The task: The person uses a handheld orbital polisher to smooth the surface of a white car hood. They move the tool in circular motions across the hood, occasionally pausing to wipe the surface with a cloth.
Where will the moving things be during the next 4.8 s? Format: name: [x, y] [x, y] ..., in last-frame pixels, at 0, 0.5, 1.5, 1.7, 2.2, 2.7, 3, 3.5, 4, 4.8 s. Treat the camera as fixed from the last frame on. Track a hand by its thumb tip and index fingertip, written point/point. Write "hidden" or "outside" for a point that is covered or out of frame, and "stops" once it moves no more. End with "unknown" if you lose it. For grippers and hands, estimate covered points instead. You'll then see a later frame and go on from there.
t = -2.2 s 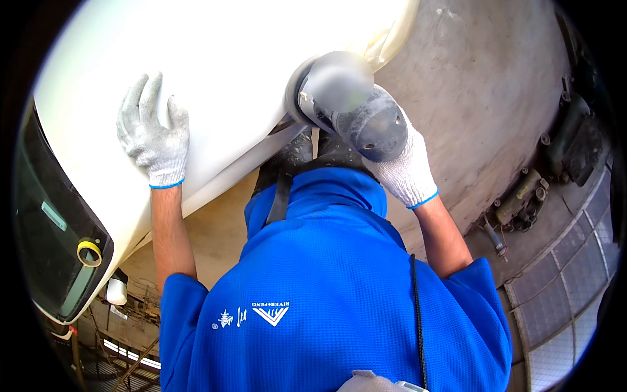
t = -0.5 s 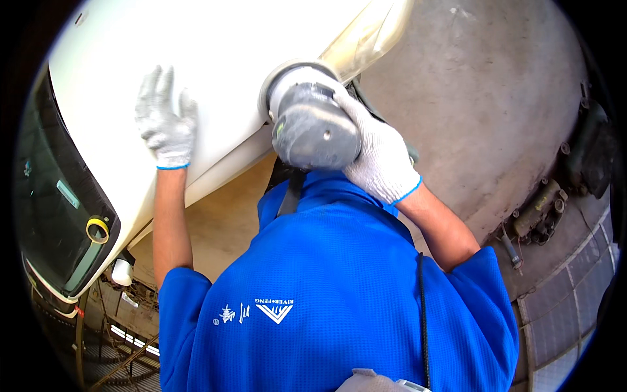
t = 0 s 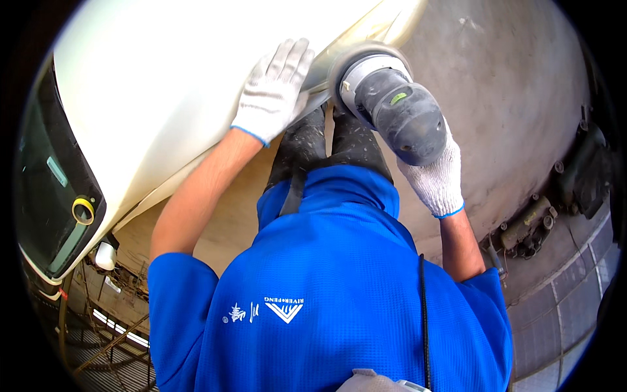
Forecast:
gray orbital polisher with hose: [388, 102] [270, 83] [264, 58] [257, 55] [322, 111] [337, 105] [345, 99] [331, 106] stops
left hand: [300, 94]/[309, 52] [294, 145]/[291, 50] [272, 81]/[259, 27] [273, 75]/[243, 21] [334, 138]/[336, 92] [348, 143]/[344, 86] [355, 140]/[355, 81] [341, 141]/[342, 81] [324, 131]/[327, 94] [334, 135]/[342, 90]
right hand: [393, 145]/[416, 99] [300, 119]/[303, 63] [290, 106]/[298, 39] [288, 102]/[294, 36] [350, 150]/[352, 87] [350, 140]/[360, 65] [349, 141]/[364, 64] [343, 150]/[355, 72] [343, 151]/[359, 75] [351, 142]/[354, 69]

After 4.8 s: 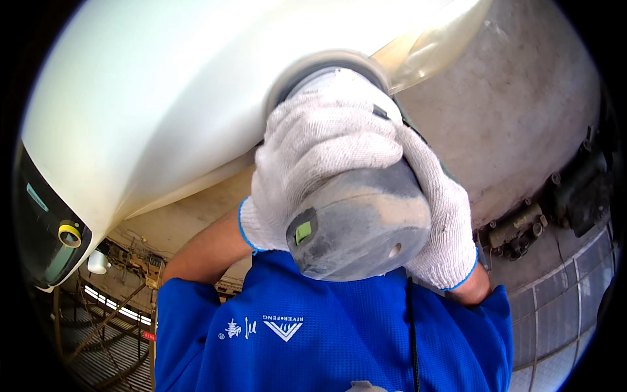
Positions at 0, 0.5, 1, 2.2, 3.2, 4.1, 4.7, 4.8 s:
gray orbital polisher with hose: [348, 171] [341, 172] [344, 175] [343, 171] [354, 167] [366, 161] [349, 156] [349, 157]
left hand: [348, 204]/[368, 153] [362, 197]/[384, 162] [362, 203]/[386, 172] [366, 197]/[393, 161] [368, 190]/[400, 156] [360, 189]/[396, 136] [339, 198]/[373, 126] [337, 191]/[373, 122]
right hand: [368, 219]/[390, 126] [360, 220]/[385, 130] [362, 222]/[385, 132] [361, 212]/[387, 123] [362, 221]/[396, 124] [372, 203]/[398, 136] [357, 209]/[397, 125] [359, 211]/[399, 127]

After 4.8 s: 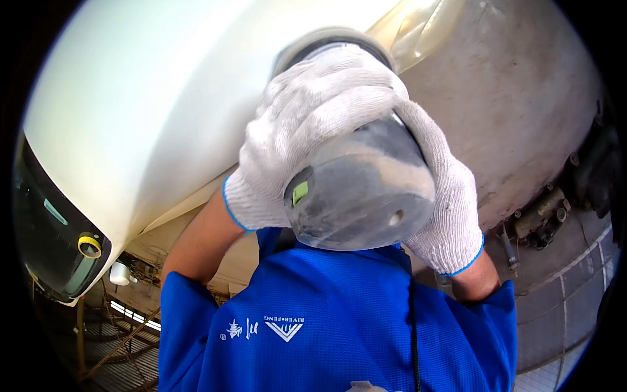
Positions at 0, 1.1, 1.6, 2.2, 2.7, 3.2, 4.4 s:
gray orbital polisher with hose: [350, 142] [386, 153] [373, 128] [379, 106] outside [348, 125] [232, 179]
left hand: [343, 180]/[366, 101] [266, 157]/[273, 116] [255, 154]/[266, 136] [260, 155]/[264, 139] [268, 159]/[263, 139] [253, 192]/[246, 181] [118, 203]/[131, 188]
right hand: [367, 198]/[397, 106] [389, 225]/[425, 142] [373, 203]/[409, 116] [396, 155]/[408, 118] [363, 22]/[369, 17] [369, 153]/[366, 120] [261, 209]/[249, 170]

